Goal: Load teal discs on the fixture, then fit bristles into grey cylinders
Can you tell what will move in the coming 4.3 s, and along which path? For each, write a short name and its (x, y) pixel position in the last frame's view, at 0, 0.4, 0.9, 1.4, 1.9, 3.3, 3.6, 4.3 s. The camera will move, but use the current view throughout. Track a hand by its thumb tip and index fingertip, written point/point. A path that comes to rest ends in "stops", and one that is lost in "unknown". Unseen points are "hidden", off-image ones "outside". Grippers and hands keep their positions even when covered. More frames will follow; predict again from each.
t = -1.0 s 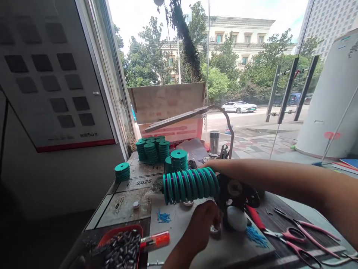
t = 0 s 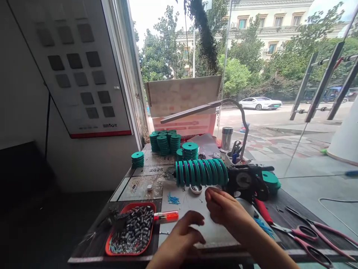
left hand: (199, 227)/(200, 218) (199, 190)/(200, 199) (196, 228)/(195, 214) (195, 190)/(204, 191) (196, 194)/(197, 207) (212, 265)/outside outside outside
right hand: (206, 189)/(207, 200) (207, 192)/(210, 203) (209, 206)/(204, 208) (209, 210)/(204, 207) (211, 201)/(199, 202) unknown

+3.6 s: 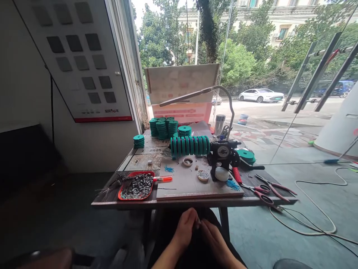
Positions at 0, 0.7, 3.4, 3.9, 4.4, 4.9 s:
black crank handle: (258, 167) (258, 167) (258, 167) (258, 167) (258, 167) (236, 150)
left hand: (196, 207)/(197, 223) (184, 236)/(178, 222) (173, 139)/(165, 133) (205, 166)/(211, 157) stops
right hand: (200, 224)/(199, 232) (211, 250)/(209, 225) (196, 129)/(202, 137) (195, 130)/(200, 140) (200, 129)/(205, 137) (230, 153)/(230, 148)

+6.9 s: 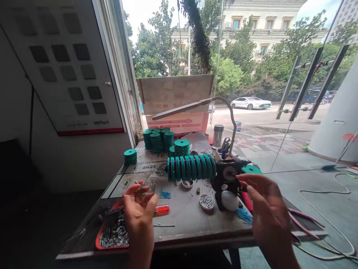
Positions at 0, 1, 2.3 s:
left hand: (155, 195)/(141, 185) (186, 185)/(188, 196) (188, 184)/(191, 192)
right hand: (246, 185)/(242, 176) (192, 191)/(200, 180) (195, 206)/(192, 217)

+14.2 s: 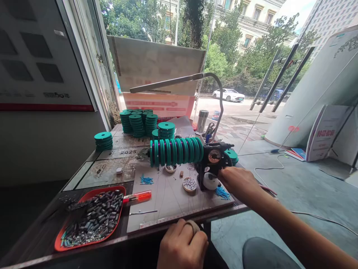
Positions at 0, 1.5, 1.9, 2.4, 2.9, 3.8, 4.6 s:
right hand: (220, 173)/(224, 181) (222, 176)/(218, 182) (221, 176)/(218, 183) (219, 175)/(217, 181) (214, 174)/(214, 176) (212, 175)/(211, 176) (214, 176)/(213, 177)

